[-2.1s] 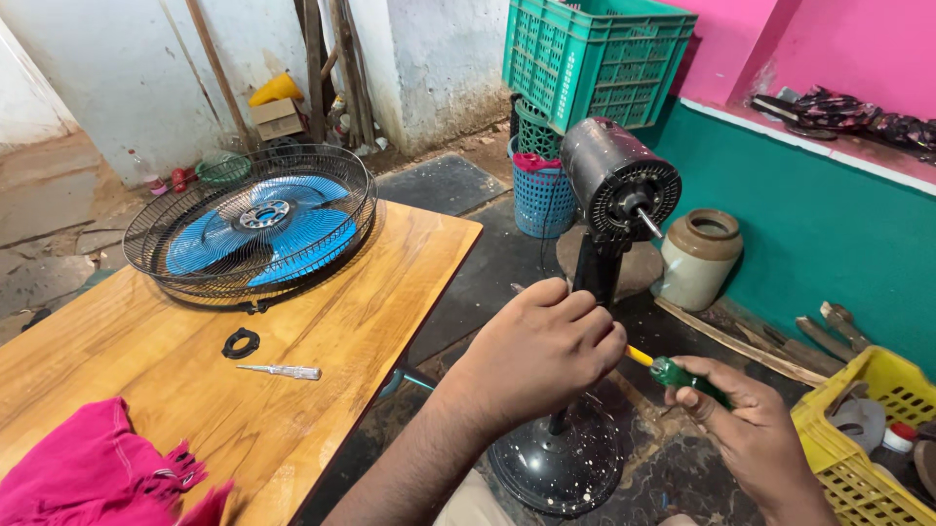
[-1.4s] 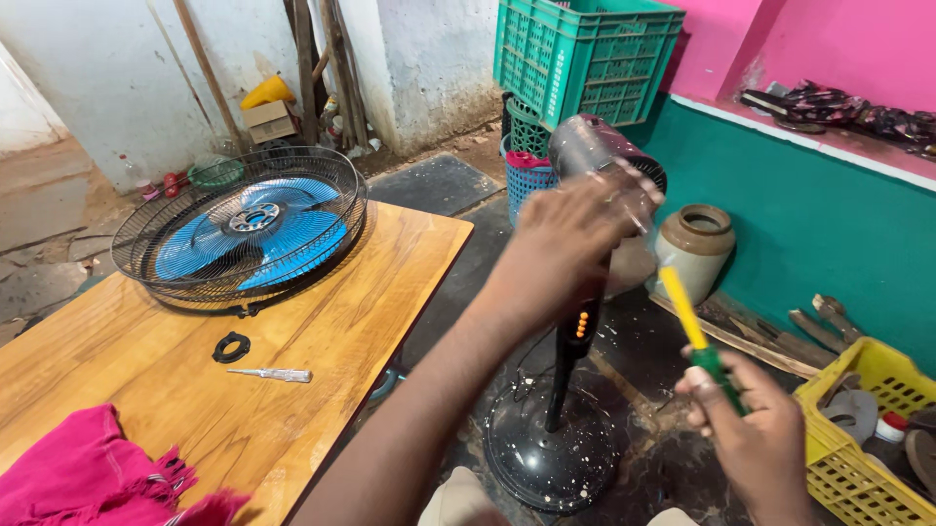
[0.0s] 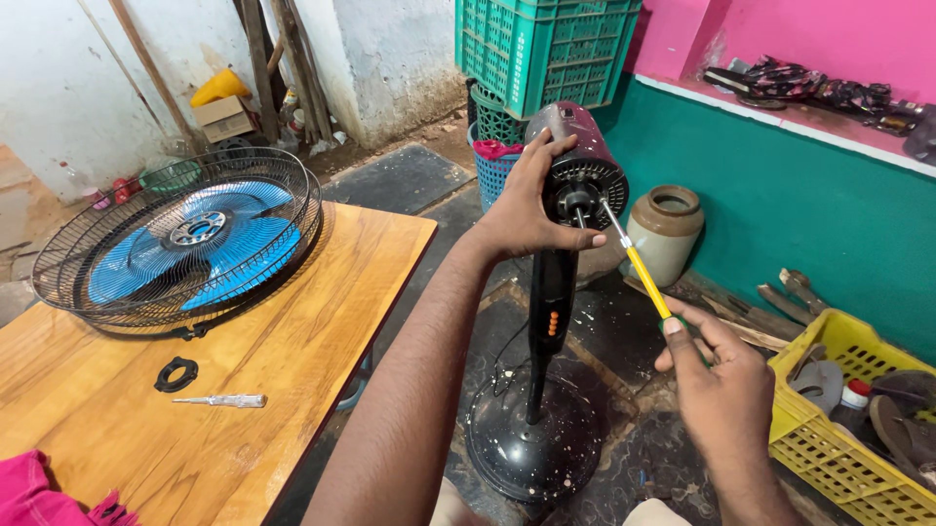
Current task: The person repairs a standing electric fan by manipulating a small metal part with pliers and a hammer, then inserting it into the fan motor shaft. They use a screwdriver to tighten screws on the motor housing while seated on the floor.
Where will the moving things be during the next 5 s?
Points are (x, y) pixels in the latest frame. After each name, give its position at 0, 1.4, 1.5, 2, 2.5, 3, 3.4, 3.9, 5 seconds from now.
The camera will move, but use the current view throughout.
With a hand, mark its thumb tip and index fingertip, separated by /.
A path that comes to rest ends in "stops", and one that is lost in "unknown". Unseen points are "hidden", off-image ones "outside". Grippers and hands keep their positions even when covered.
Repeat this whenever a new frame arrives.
yellow and green screwdriver: (649, 283) (660, 253) (662, 255) (654, 246) (675, 239) (680, 242) (681, 244) (685, 248) (630, 290)
black pedestal fan body: (554, 283) (528, 272) (525, 275) (531, 272) (542, 275) (556, 279) (564, 278) (572, 275) (562, 274)
left hand: (596, 244)/(572, 134) (578, 186)/(583, 138) (579, 187)/(584, 138) (580, 183)/(583, 137) (578, 183)/(580, 136) (579, 185)/(582, 138) (578, 185)/(579, 136) stops
right hand: (669, 324)/(668, 301) (674, 296)/(680, 259) (689, 303)/(687, 265) (690, 312)/(683, 252) (701, 285)/(740, 262) (709, 286)/(757, 279) (706, 296)/(751, 274) (725, 301)/(749, 280) (628, 344)/(640, 312)

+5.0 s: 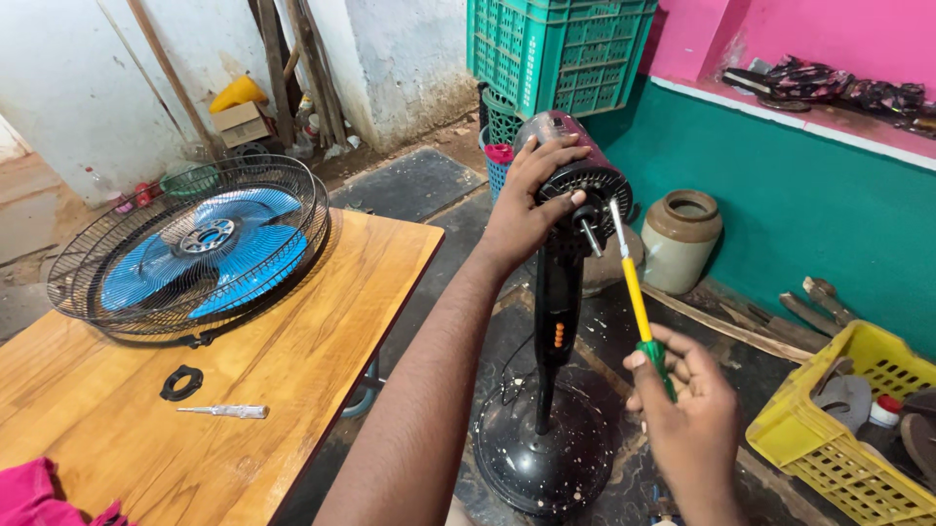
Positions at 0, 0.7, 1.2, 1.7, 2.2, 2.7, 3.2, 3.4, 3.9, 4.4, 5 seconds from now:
yellow and green screwdriver: (638, 302) (634, 304) (634, 303) (637, 303) (639, 301) (644, 302) (650, 296) (667, 292) (667, 287) (670, 287) (661, 292)
right hand: (636, 359)/(649, 325) (638, 362)/(646, 333) (641, 361)/(648, 333) (644, 361)/(651, 332) (645, 359)/(651, 330) (666, 353)/(656, 334) (673, 355)/(689, 313) (682, 344)/(714, 314) (691, 332)/(717, 305) (681, 338)/(741, 294) (666, 338)/(713, 313)

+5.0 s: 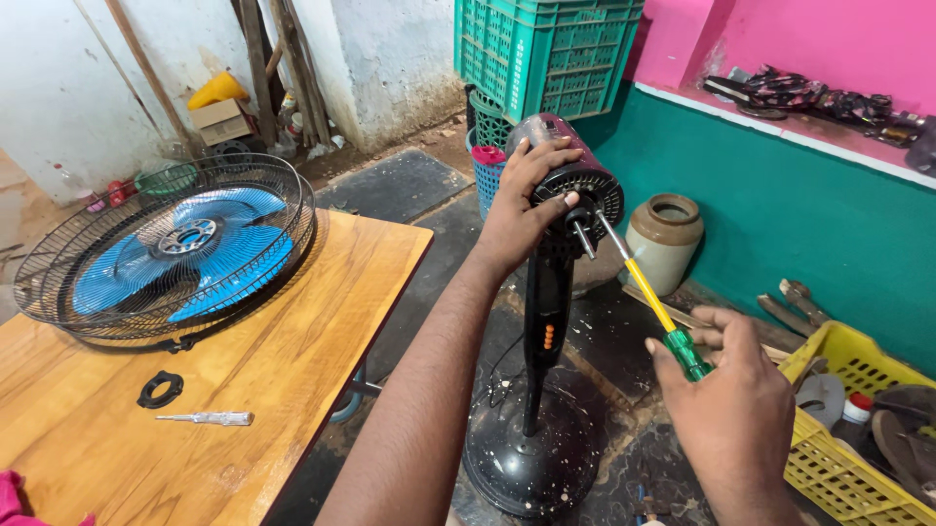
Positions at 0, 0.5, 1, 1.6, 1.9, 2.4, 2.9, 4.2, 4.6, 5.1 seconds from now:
yellow and green screwdriver: (652, 297) (651, 299) (648, 301) (641, 306) (672, 294) (642, 242) (605, 307) (643, 302) stops
right hand: (657, 343)/(703, 317) (661, 346)/(682, 332) (652, 345)/(670, 328) (643, 350)/(664, 342) (642, 326)/(667, 339) (610, 257)/(615, 268) (599, 338)/(595, 325) (638, 343)/(654, 309) (641, 337)/(645, 327) (626, 347)/(650, 332)

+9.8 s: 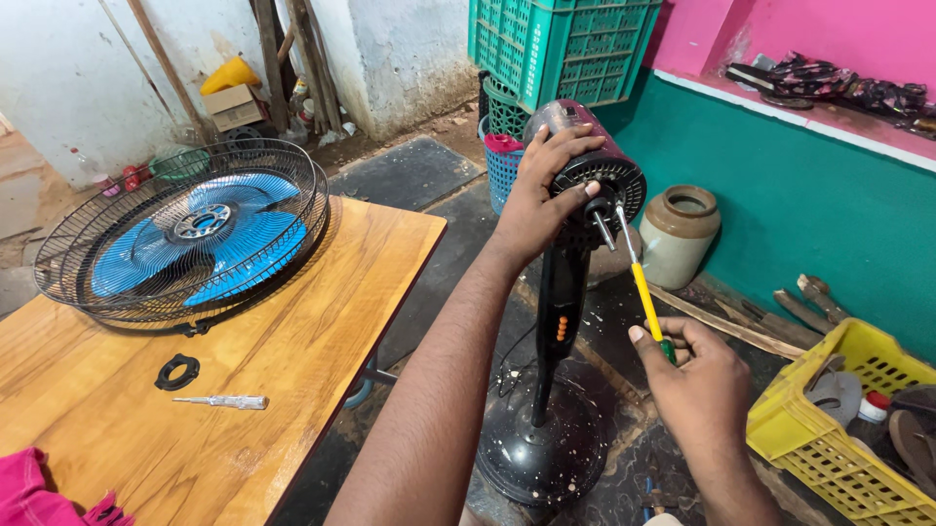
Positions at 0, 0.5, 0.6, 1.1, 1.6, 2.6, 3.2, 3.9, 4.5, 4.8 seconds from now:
yellow and green screwdriver: (646, 301) (652, 298) (652, 298) (653, 296) (648, 296) (650, 389) (651, 389) (652, 393) (607, 520) (590, 504)
small silver screw: (619, 209) hidden hidden hidden hidden (634, 306) (634, 308) (638, 312) hidden hidden
left hand: (595, 192)/(601, 142) (595, 191)/(601, 141) (596, 190)/(602, 142) (594, 188)/(599, 140) (595, 189)/(600, 141) (595, 189)/(598, 143) (602, 181)/(599, 175) (600, 184)/(589, 159) (609, 188)/(605, 144) (600, 183)/(598, 139)
right hand: (637, 334)/(654, 331) (643, 330)/(658, 325) (645, 331)/(663, 323) (650, 318)/(651, 319) (649, 316)/(639, 310) (646, 405)/(636, 405) (648, 404)/(636, 405) (645, 408)/(636, 407) (558, 446)/(560, 448) (549, 467)/(555, 470)

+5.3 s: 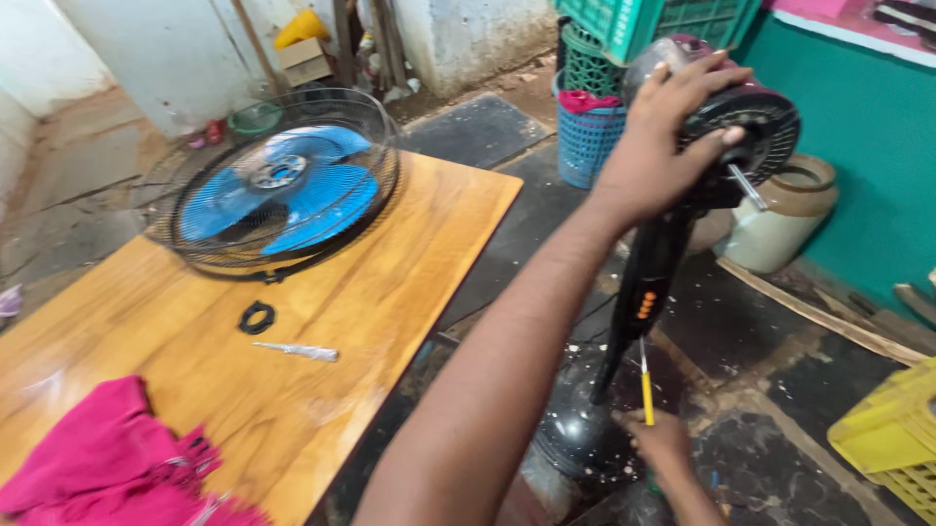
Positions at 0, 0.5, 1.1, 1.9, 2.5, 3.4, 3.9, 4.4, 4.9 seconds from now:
yellow and green screwdriver: (648, 408) (553, 363) (363, 291) (892, 141) (778, 153) (766, 173) (762, 300) (747, 276) (764, 264)
small silver screw: hidden hidden (292, 254) (375, 310) stops
left hand: (731, 138)/(738, 76) (447, 228)/(447, 203) (308, 283)/(307, 279) (586, 250)/(590, 182) (662, 186)/(727, 64) (662, 187)/(715, 68) (660, 196)/(717, 70) (661, 208)/(716, 72) (662, 206)/(717, 71)
right hand: (618, 421)/(626, 426) (518, 381)/(527, 379) (348, 312)/(379, 306) (775, 184)/(807, 136) (674, 180)/(799, 126) (693, 193)/(815, 140) (732, 355)/(763, 299) (737, 331)/(753, 282) (768, 310)/(763, 266)

